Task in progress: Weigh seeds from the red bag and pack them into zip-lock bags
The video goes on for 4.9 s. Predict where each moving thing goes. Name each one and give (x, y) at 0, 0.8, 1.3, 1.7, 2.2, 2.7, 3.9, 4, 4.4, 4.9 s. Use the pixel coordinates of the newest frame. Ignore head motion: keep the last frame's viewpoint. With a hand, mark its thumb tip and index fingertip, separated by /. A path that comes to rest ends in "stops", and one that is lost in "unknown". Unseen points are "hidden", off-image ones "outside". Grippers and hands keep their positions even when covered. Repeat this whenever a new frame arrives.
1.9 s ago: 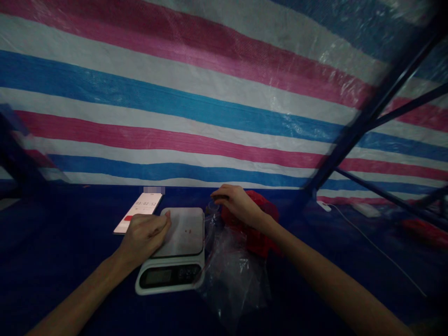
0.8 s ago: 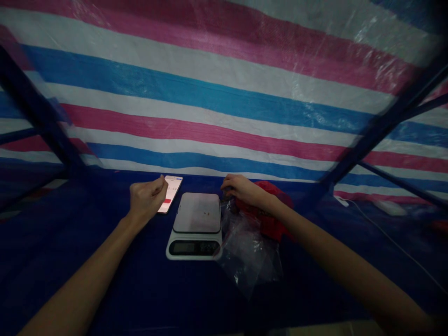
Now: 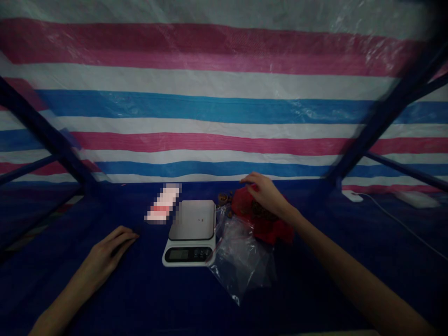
left hand: (134, 240)/(140, 238) (228, 190)/(230, 191) (187, 187)/(186, 188) (180, 194)/(181, 191) (180, 196)/(183, 193) (181, 197)/(184, 194) (176, 191)/(183, 193) (174, 191)/(180, 191) (166, 190)/(175, 190) (160, 191)/(169, 192)
right hand: (248, 185)/(239, 184) (227, 198)/(225, 192) (228, 195)/(223, 197) (223, 185)/(221, 184) (221, 192)/(219, 190) (223, 192)/(219, 189) (203, 198)/(201, 197) (196, 200)/(197, 197) (205, 188)/(204, 189) (223, 201)/(215, 205)

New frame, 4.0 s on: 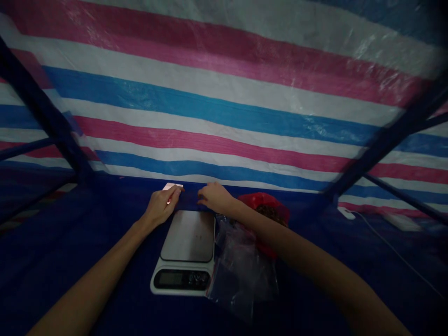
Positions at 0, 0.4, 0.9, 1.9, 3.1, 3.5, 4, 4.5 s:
small clear plastic cup: (224, 205) (224, 205) (224, 205) (224, 205) (224, 207) (201, 226) (196, 229) (196, 229)
left hand: (179, 192)/(185, 192) (171, 189)/(179, 190) (165, 189)/(173, 192) (139, 202)/(152, 203) (151, 215)/(158, 221) (160, 198)/(165, 203) (152, 200)/(161, 206) (167, 216)/(173, 225)
right hand: (200, 203)/(200, 200) (211, 192)/(209, 192) (229, 208)/(220, 210) (236, 237)/(222, 234) (222, 211)/(224, 188) (199, 232)/(197, 199) (226, 222)/(225, 205) (229, 224)/(223, 215)

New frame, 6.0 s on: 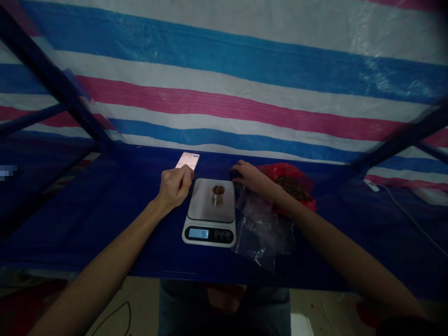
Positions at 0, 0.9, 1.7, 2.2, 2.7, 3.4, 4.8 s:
left hand: (190, 173)/(192, 182) (190, 172)/(194, 178) (191, 172)/(195, 177) (190, 171)/(195, 175) (191, 171)/(195, 175) (191, 171)/(196, 175) (233, 192)/(236, 193)
right hand: (233, 179)/(231, 173) (226, 180)/(222, 182) (294, 178)/(289, 175) (288, 181)/(282, 180) (253, 173)/(248, 172) (288, 176)/(286, 175) (253, 230)/(250, 229)

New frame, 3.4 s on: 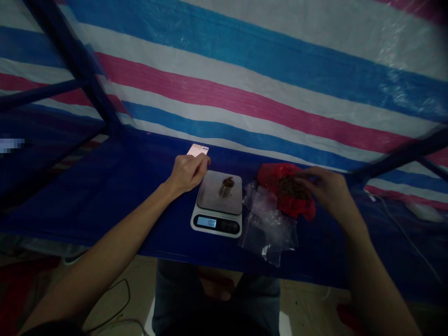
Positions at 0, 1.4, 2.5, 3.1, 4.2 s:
small clear plastic cup: (227, 188) hidden hidden hidden (236, 180)
clear zip-lock bag: (264, 237) (264, 234) (250, 183) (254, 190) (226, 186)
left hand: (205, 162)/(209, 166) (248, 185)/(248, 187) (242, 184)/(239, 185) (246, 191)/(259, 181) (225, 168)/(229, 164)
right hand: (296, 177)/(294, 175) (261, 223)/(257, 223) (250, 190)/(242, 187) (250, 207)/(241, 204) (233, 182)/(236, 172)

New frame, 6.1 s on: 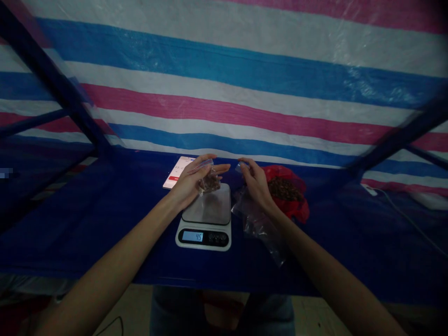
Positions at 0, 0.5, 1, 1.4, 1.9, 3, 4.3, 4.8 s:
small clear plastic cup: (241, 169) hidden hidden hidden hidden hidden (230, 176) (230, 176)
clear zip-lock bag: (208, 179) (224, 195) (232, 192) (226, 192) (236, 202) hidden (146, 184) (150, 175)
left hand: (214, 164)/(217, 159) (227, 175)/(221, 180) (225, 175)/(224, 180) (221, 172)/(221, 178) (230, 181)/(226, 188) (295, 335)/(263, 304) (143, 136)/(135, 145) (150, 153)/(144, 152)
right hand: (241, 164)/(237, 161) (231, 177)/(228, 187) (238, 175)/(239, 186) (234, 177)/(231, 184) (233, 180)/(230, 185) (281, 298)/(267, 277) (295, 168)/(276, 170) (289, 178)/(279, 171)

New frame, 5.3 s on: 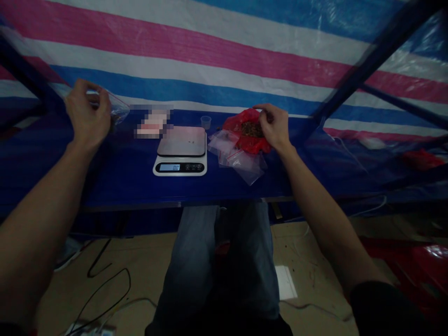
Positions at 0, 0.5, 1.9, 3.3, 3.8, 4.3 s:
clear zip-lock bag: (112, 111) (120, 118) (118, 127) stops
left hand: (108, 91)/(98, 90) (115, 101)/(110, 101) (132, 99)/(138, 91) (146, 111)/(157, 111) (166, 119)/(176, 113) (158, 117)/(171, 113)
right hand: (261, 113)/(252, 109) (259, 127)/(250, 128) (254, 112)/(248, 114) (200, 112)/(195, 111) (214, 126)/(208, 133) (203, 122)/(201, 124)

